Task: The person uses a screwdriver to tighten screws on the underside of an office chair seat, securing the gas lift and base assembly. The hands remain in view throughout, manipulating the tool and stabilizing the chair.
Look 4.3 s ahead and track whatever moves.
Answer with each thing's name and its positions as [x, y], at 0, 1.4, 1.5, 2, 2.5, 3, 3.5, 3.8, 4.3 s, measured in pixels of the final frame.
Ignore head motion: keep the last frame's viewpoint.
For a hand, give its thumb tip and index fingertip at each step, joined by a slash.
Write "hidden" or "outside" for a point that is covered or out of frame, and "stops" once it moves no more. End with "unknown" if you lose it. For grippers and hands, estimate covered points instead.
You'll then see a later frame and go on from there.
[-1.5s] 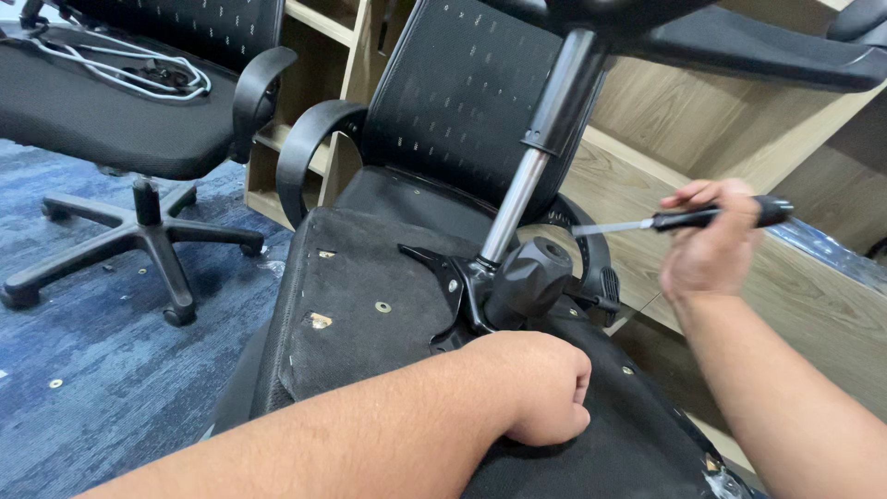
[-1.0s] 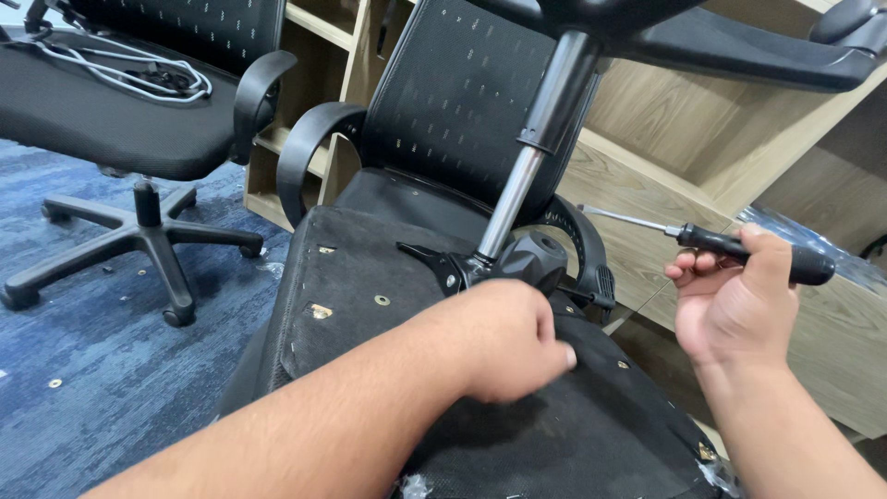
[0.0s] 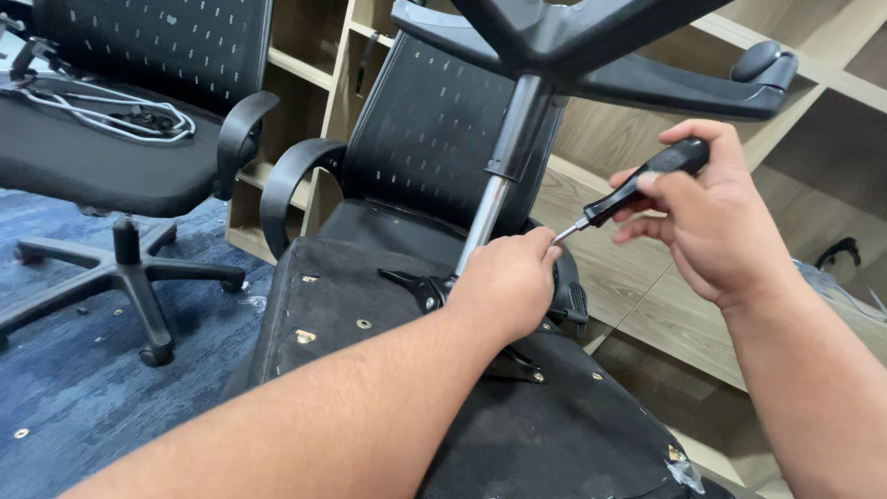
left hand: [555, 248]/[549, 255] [543, 261]/[544, 251] stops
right hand: [656, 171]/[673, 144] [652, 150]/[652, 135] [661, 155]/[652, 127] [675, 148]/[653, 140] [660, 140]/[659, 146] [661, 155]/[658, 155] [646, 135]/[646, 138] [659, 140]/[643, 132] [645, 138]/[644, 148]

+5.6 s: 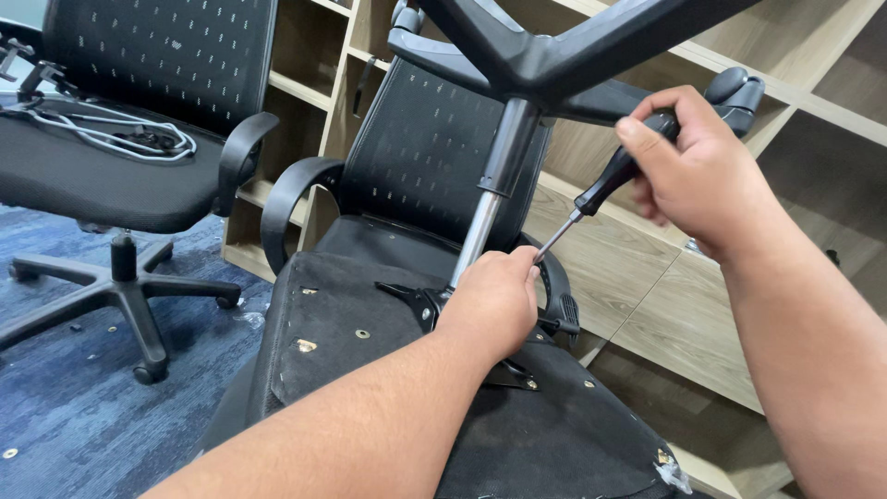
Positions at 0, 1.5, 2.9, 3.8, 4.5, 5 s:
black-handled screwdriver: [601, 189] [585, 196] [582, 194] [578, 196] [586, 197] [589, 198]
right hand: [631, 137]/[633, 125] [606, 150]/[614, 137] [613, 151]/[608, 134] [611, 153]/[607, 131] [620, 154]/[614, 134] [608, 155]/[617, 148]

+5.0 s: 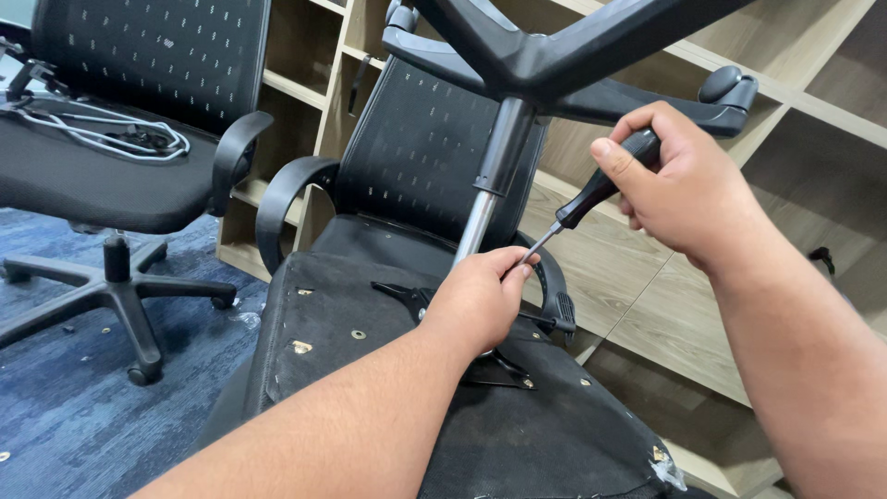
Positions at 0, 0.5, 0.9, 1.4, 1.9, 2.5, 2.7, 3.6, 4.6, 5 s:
right hand: [604, 157]/[612, 150] [611, 159]/[611, 142] [622, 160]/[617, 144] [623, 159]/[618, 151] [614, 159]/[619, 158] [624, 156]/[629, 136] [611, 159]/[620, 149] [636, 166]/[632, 138] [628, 158]/[620, 165] [617, 166]/[620, 172]

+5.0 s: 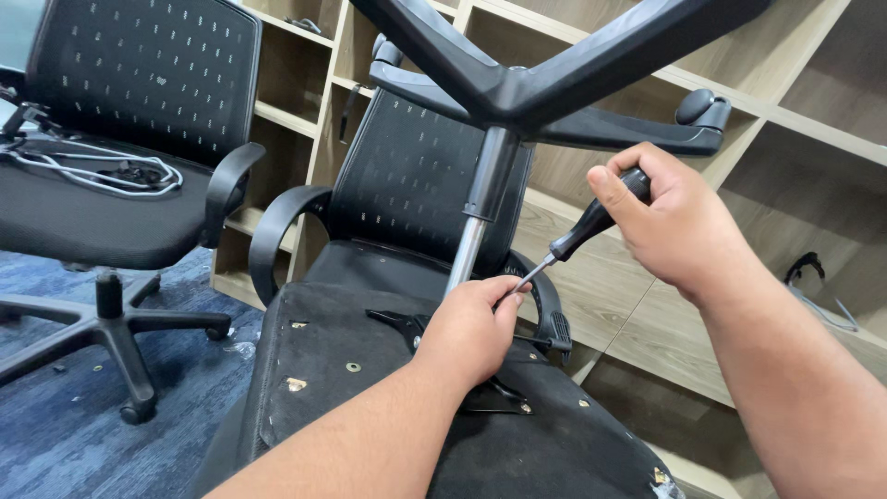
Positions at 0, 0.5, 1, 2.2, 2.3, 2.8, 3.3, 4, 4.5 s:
right hand: [599, 186]/[602, 191] [594, 194]/[605, 184] [598, 192]/[599, 173] [618, 188]/[603, 177] [601, 182]/[603, 188] [593, 191]/[608, 187] [600, 190]/[602, 168] [614, 187]/[609, 167] [601, 179]/[608, 178]

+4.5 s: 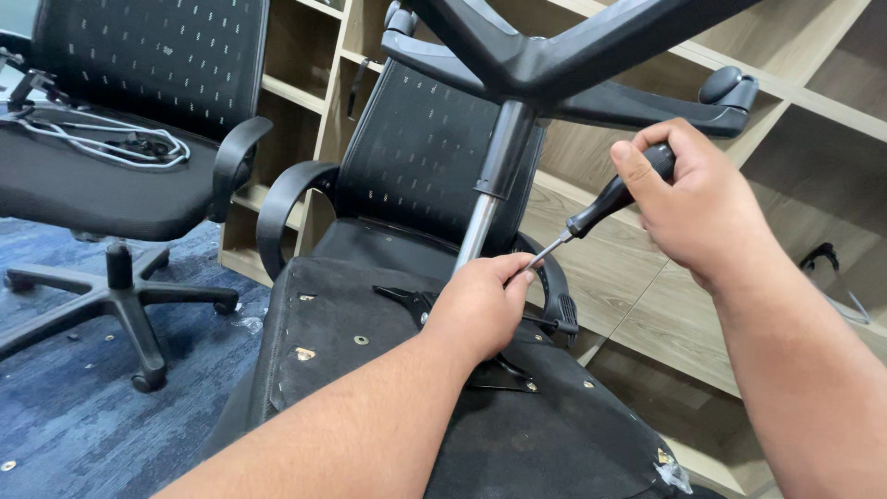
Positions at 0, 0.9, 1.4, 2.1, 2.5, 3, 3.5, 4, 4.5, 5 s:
right hand: [619, 159]/[625, 159] [632, 168]/[630, 150] [635, 172]/[627, 157] [642, 173]/[624, 164] [643, 173]/[627, 168] [626, 168]/[626, 172] [636, 175]/[625, 161] [638, 173]/[623, 168] [630, 178]/[626, 174] [623, 178]/[630, 172]

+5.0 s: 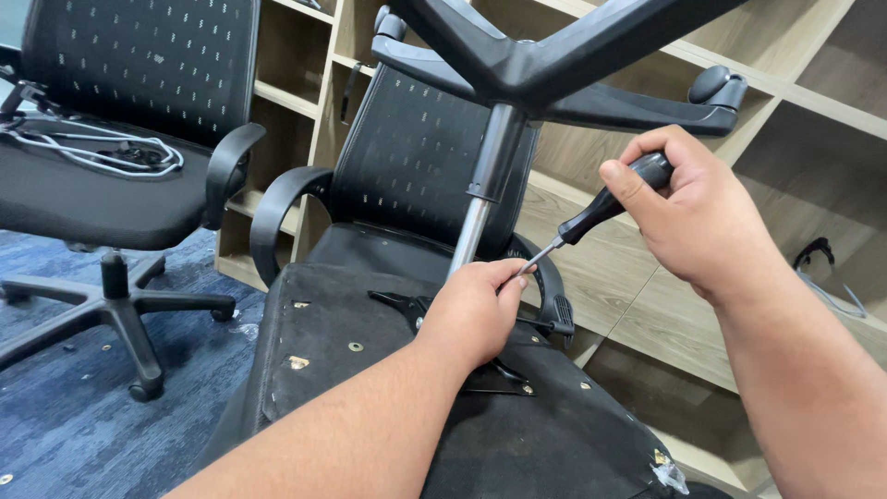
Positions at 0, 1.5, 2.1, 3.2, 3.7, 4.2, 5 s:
black-handled screwdriver: [590, 216] [592, 219] [594, 220] [595, 222] [596, 223] [596, 229] [599, 236]
right hand: [614, 179]/[621, 172] [623, 171]/[622, 169] [643, 179]/[631, 156] [643, 189]/[631, 166] [644, 185]/[628, 171] [638, 178]/[628, 183] [643, 180]/[625, 188]

